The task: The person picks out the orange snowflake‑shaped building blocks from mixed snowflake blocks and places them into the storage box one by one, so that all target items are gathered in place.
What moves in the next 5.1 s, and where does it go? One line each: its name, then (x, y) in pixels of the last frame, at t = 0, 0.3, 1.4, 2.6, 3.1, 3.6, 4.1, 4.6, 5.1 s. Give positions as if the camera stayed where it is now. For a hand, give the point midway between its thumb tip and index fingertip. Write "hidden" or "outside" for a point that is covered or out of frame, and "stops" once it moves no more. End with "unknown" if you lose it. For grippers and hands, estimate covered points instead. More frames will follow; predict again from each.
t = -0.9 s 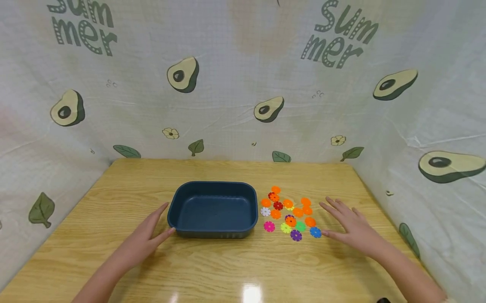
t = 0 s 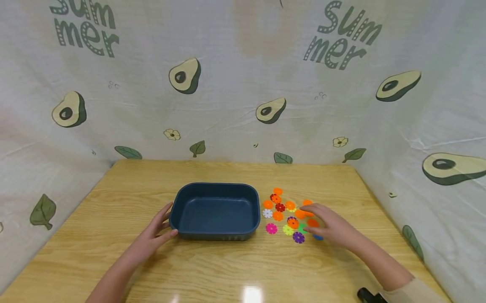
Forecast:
orange snowflake block: (293, 223) (293, 223) (293, 222) (292, 220) (287, 215) (267, 208) (247, 202) (230, 199) (218, 197)
right hand: (305, 222) (301, 223) (294, 228) (294, 226) (288, 219) (267, 212) (248, 206) (230, 203) (218, 200)

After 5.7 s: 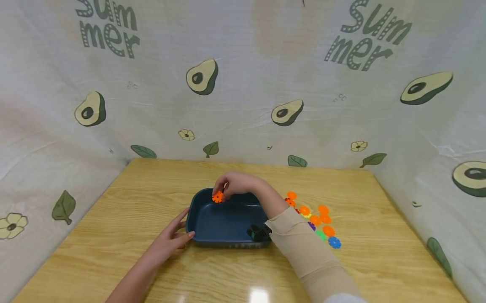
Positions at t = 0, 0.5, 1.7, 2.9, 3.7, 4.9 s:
orange snowflake block: (218, 197) (210, 199) (208, 207) (208, 211) stops
right hand: (218, 199) (211, 201) (208, 209) (208, 215) (205, 210) (241, 214)

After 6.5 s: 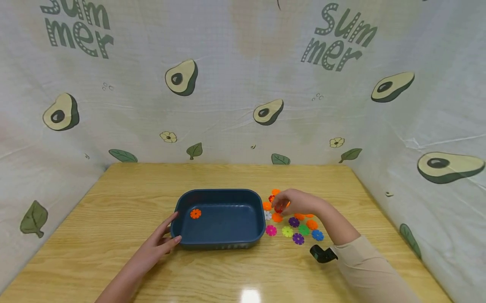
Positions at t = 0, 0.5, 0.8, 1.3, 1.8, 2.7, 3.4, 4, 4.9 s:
orange snowflake block: (277, 218) (277, 218) (277, 218) (276, 216) (276, 215) (276, 213) (267, 207) (249, 206) (225, 202)
right hand: (279, 216) (280, 220) (279, 220) (278, 221) (280, 221) (279, 216) (268, 209) (249, 208) (225, 204)

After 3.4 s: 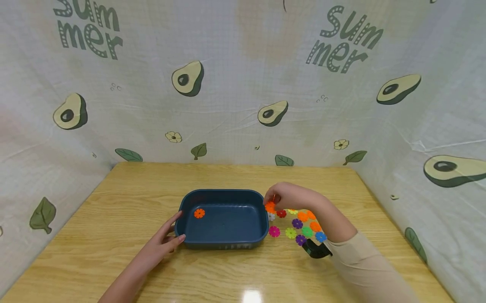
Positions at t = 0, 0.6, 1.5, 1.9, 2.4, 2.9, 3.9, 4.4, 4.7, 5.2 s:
orange snowflake block: (270, 207) (253, 206) (229, 202) (223, 203) (213, 206) (206, 208) (195, 218) (196, 222) stops
right hand: (271, 210) (252, 208) (229, 204) (223, 205) (214, 208) (205, 210) (195, 218) (196, 222) stops

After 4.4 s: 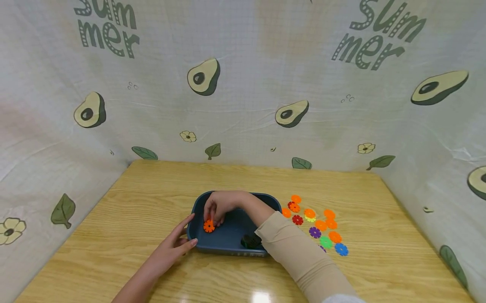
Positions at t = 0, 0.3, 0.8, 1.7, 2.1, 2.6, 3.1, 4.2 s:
right hand: (209, 225) (209, 227) (209, 228) (211, 221) (221, 218) (241, 217) (263, 219) (314, 227)

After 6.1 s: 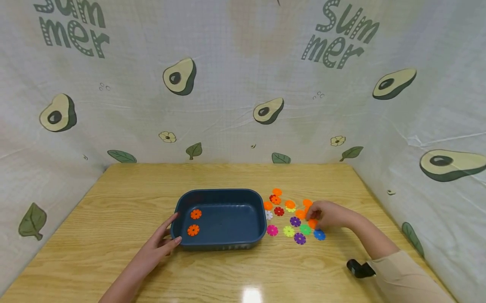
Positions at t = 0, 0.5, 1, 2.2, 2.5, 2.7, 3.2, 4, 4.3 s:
orange snowflake block: (313, 223) (313, 223) (314, 220) (291, 219) (281, 216) (275, 212) (259, 206) (238, 202) (230, 204)
right hand: (315, 229) (315, 228) (315, 225) (290, 226) (281, 223) (275, 219) (259, 212) (238, 207) (229, 207)

